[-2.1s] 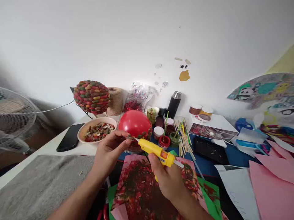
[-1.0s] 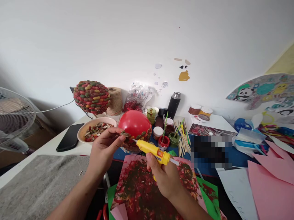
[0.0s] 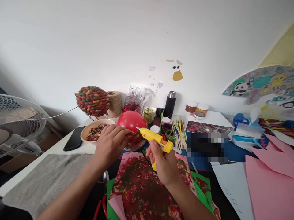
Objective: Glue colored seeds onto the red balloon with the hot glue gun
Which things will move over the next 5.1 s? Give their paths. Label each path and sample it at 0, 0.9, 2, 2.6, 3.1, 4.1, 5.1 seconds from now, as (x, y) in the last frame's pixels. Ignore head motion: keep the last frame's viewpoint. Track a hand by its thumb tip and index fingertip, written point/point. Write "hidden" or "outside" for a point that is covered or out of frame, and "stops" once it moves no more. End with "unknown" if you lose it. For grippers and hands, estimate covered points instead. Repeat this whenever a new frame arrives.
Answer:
yellow hot glue gun: (156, 140) (154, 141) (152, 143) (152, 143) (152, 143) (149, 146) (154, 141)
left hand: (130, 133)/(130, 134) (132, 132)/(132, 133) (130, 131)/(129, 134) (129, 131)/(130, 132) (129, 137)/(131, 136) (108, 131)/(106, 134) (109, 131)/(105, 135)
right hand: (151, 139)/(148, 156) (150, 141)/(145, 157) (147, 142)/(144, 157) (146, 143)/(143, 157) (147, 143)/(141, 156) (146, 148)/(138, 163) (151, 140)/(142, 154)

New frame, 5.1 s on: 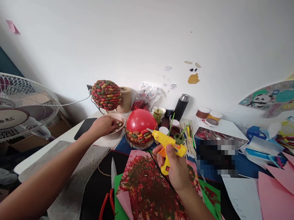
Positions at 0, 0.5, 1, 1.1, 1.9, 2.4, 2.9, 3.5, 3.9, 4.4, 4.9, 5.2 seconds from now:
yellow hot glue gun: (169, 144) (170, 143) (168, 144) (168, 144) (173, 141) (176, 140) (176, 139) (174, 139) (177, 137) (170, 142) (166, 147) (164, 148)
small green seed shell: hidden hidden (147, 152) (153, 155) (161, 155) (156, 157) (155, 155) (160, 167) (161, 176) (136, 127) (141, 132) (142, 134)
left hand: (118, 126)/(113, 129) (114, 121)/(114, 123) (145, 152)/(145, 153) (153, 155)/(152, 157) (160, 159)/(163, 158) (155, 161)/(162, 156) (155, 158)/(161, 155) (157, 171)/(166, 170) (157, 180)/(167, 179) (136, 128)/(137, 126) (140, 133)/(140, 131) (144, 135)/(143, 133)
right hand: (168, 143)/(154, 154) (170, 142)/(155, 153) (164, 143)/(154, 153) (163, 143)/(155, 152) (173, 139)/(159, 144) (179, 140)/(161, 144) (178, 139)/(162, 141) (176, 136)/(160, 142) (181, 133)/(163, 139) (170, 142)/(156, 149) (163, 147)/(153, 159) (160, 149)/(152, 162)

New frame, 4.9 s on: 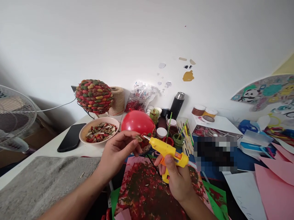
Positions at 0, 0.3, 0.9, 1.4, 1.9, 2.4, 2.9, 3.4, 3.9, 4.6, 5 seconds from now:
left hand: (138, 140)/(138, 136) (143, 142)/(141, 139) (144, 142)/(142, 139) (144, 143)/(143, 139) (143, 143)/(142, 140) (144, 143)/(142, 140) (144, 143)/(142, 140) (142, 142)/(142, 139) stops
right hand: (166, 154)/(155, 166) (163, 156)/(154, 171) (162, 156)/(158, 174) (161, 155)/(159, 173) (160, 156)/(159, 173) (161, 155)/(160, 173) (160, 156)/(159, 174) (160, 156)/(160, 174) (160, 155)/(160, 174) (160, 152)/(160, 172) (159, 154)/(158, 172)

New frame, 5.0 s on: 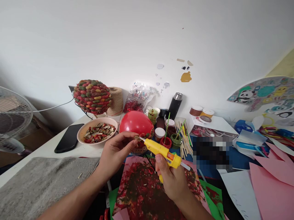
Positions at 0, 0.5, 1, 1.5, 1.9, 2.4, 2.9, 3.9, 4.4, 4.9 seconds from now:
yellow hot glue gun: (162, 153) (162, 152) (162, 153) (163, 153) (162, 152) (162, 153) (161, 153) (193, 140) (193, 140) (189, 141)
small green seed shell: (137, 138) (137, 138) (136, 137) (136, 137) (136, 137) (135, 136) (135, 136) (152, 128) hidden hidden
left hand: (139, 141)/(138, 138) (138, 140)/(137, 137) (137, 140)/(136, 137) (137, 139)/(135, 136) (137, 139)/(135, 136) (136, 139)/(134, 135) (135, 139)/(134, 136) (152, 129)/(152, 128) (152, 130)/(149, 128) (150, 130)/(146, 133)
right hand: (157, 154)/(156, 171) (157, 153)/(158, 172) (156, 154)/(154, 169) (157, 154)/(155, 169) (157, 153)/(159, 172) (156, 153)/(158, 172) (154, 153)/(157, 172) (195, 138)/(175, 153) (196, 140)/(175, 154) (192, 141)/(171, 154)

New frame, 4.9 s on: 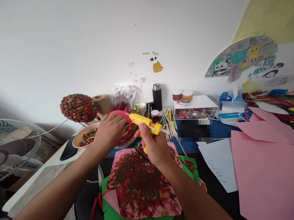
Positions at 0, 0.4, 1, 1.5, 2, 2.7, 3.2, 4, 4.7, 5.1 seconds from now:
yellow hot glue gun: (145, 123) (143, 124) (142, 126) (139, 130) (137, 138) (142, 131) (141, 131) (137, 136) stops
left hand: (126, 123)/(125, 127) (127, 124)/(126, 127) (126, 126)/(127, 128) (87, 126)/(90, 124) (100, 148)/(106, 144) (133, 160)/(133, 140) (96, 136)/(101, 132) (101, 131)/(105, 131) (102, 131)/(100, 133) (95, 129)/(95, 132)
right hand: (140, 122)/(136, 138) (137, 125)/(134, 139) (135, 127)/(134, 141) (133, 130)/(129, 143) (131, 141)/(124, 148) (137, 131)/(132, 138) (136, 131)/(130, 137) (131, 139)/(127, 146) (128, 141)/(125, 145) (129, 140)/(126, 143)

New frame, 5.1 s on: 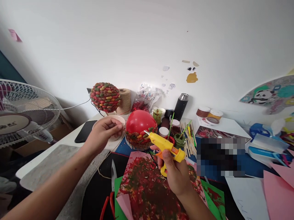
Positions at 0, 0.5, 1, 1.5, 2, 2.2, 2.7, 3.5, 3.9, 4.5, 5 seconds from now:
yellow hot glue gun: (167, 146) (166, 145) (167, 145) (173, 142) (174, 139) (174, 139) (175, 139) (177, 137) (168, 146) (165, 148) (162, 149)
small olive seed shell: hidden (153, 147) (154, 153) (156, 153) (159, 166) (160, 169) (162, 178) (152, 157) (133, 131) (138, 134) (141, 137)
left hand: (125, 125)/(121, 127) (154, 147)/(149, 148) (155, 149)/(152, 151) (157, 152)/(156, 146) (160, 167)/(166, 146) (160, 168)/(166, 146) (162, 180)/(169, 151) (152, 159)/(157, 149) (133, 131)/(133, 128) (139, 135)/(136, 133) (140, 137)/(138, 135)
right hand: (163, 149)/(150, 149) (159, 146)/(154, 155) (157, 146)/(155, 154) (164, 143)/(156, 147) (172, 139)/(155, 142) (174, 138)/(156, 141) (174, 137)/(158, 142) (175, 136)/(161, 142) (164, 147)/(153, 154) (161, 149)/(152, 161) (158, 151)/(154, 166)

